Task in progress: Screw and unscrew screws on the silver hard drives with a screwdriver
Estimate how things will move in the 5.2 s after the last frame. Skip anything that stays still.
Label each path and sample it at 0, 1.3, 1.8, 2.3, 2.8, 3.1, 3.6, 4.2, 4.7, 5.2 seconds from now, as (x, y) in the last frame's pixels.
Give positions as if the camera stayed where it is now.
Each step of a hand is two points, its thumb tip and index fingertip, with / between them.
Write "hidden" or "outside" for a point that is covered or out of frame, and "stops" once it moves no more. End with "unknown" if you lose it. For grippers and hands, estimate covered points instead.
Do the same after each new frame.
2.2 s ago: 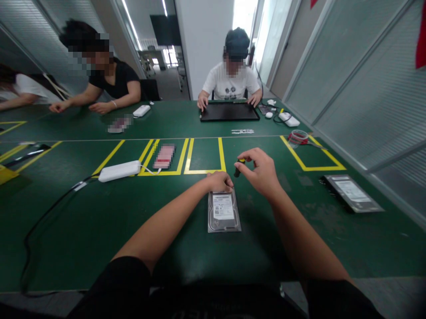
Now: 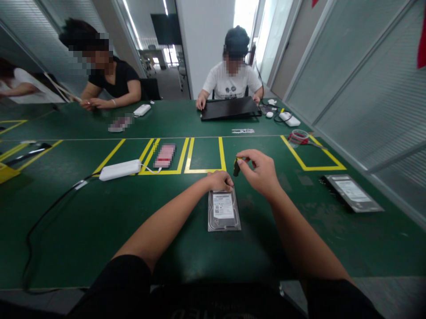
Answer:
black and yellow screwdriver: (237, 169) (237, 170) (237, 171) (238, 171) (239, 171) (239, 169) (251, 167) (255, 188) (249, 184) (253, 192)
left hand: (231, 191)/(231, 188) (231, 191)/(231, 188) (230, 190)/(231, 188) (231, 190)/(230, 187) (224, 197)/(222, 191) (211, 200)/(210, 194) (208, 199)/(209, 199) stops
right hand: (241, 161)/(237, 159) (242, 163)/(237, 159) (241, 164)/(237, 160) (240, 165)/(238, 160) (239, 169)/(237, 160) (235, 171)/(236, 169) (246, 171)/(244, 165) (261, 194)/(252, 190) (257, 199)/(245, 194) (313, 194)/(307, 191)

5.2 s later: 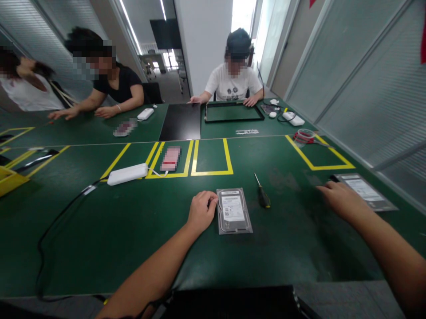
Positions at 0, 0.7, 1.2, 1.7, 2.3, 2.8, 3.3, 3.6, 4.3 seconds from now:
right hand: (323, 194)/(316, 191) (338, 191)/(332, 189) (339, 189)/(334, 188) (343, 190)/(335, 183) unknown

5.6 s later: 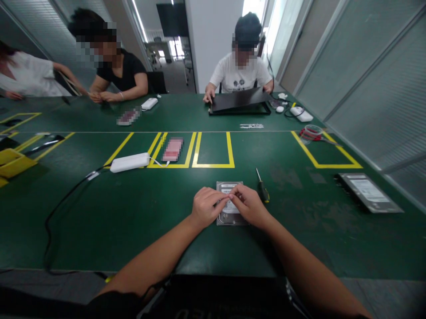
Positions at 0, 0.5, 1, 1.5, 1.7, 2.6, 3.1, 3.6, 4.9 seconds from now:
small metal screw: (228, 196) (229, 195) (227, 193) (220, 190) (220, 192) (219, 201) stops
left hand: (227, 199)/(229, 197) (227, 199)/(230, 196) (226, 197)/(227, 193) (219, 193)/(221, 192) (214, 193)/(217, 193) (218, 200)/(218, 199) (219, 203)/(220, 203) stops
right hand: (230, 196)/(232, 200) (230, 194)/(233, 199) (230, 193)/(226, 196) (231, 196)/(226, 196) (234, 195)/(228, 195) (234, 196)/(229, 195) (235, 196)/(230, 195) (234, 197)/(229, 196) (257, 192)/(267, 190)

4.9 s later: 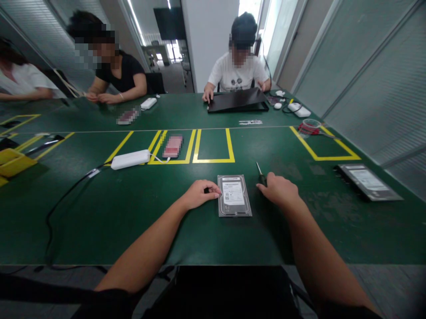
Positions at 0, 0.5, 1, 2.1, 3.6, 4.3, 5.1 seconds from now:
black and yellow screwdriver: (262, 179) (268, 165) (250, 166) (223, 171) stops
right hand: (258, 184)/(267, 183) (267, 165)/(271, 163) (253, 159)/(249, 157) (218, 171)/(219, 169) (217, 173)/(217, 170) (217, 173)/(217, 170) (218, 176)/(217, 172)

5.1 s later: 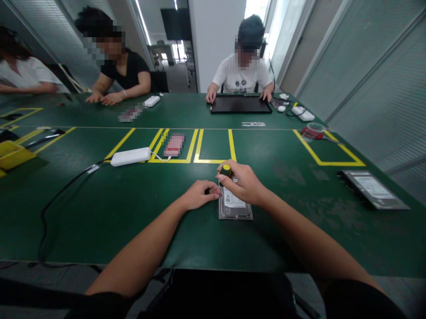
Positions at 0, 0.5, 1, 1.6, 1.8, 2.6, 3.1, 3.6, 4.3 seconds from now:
right hand: (220, 177)/(219, 173) (220, 178)/(219, 173) (223, 175)/(222, 170) (228, 170)/(226, 167) (227, 171)/(225, 167) (222, 174)/(220, 170) (221, 174)/(220, 171) (224, 176)/(222, 163) (227, 172)/(224, 166)

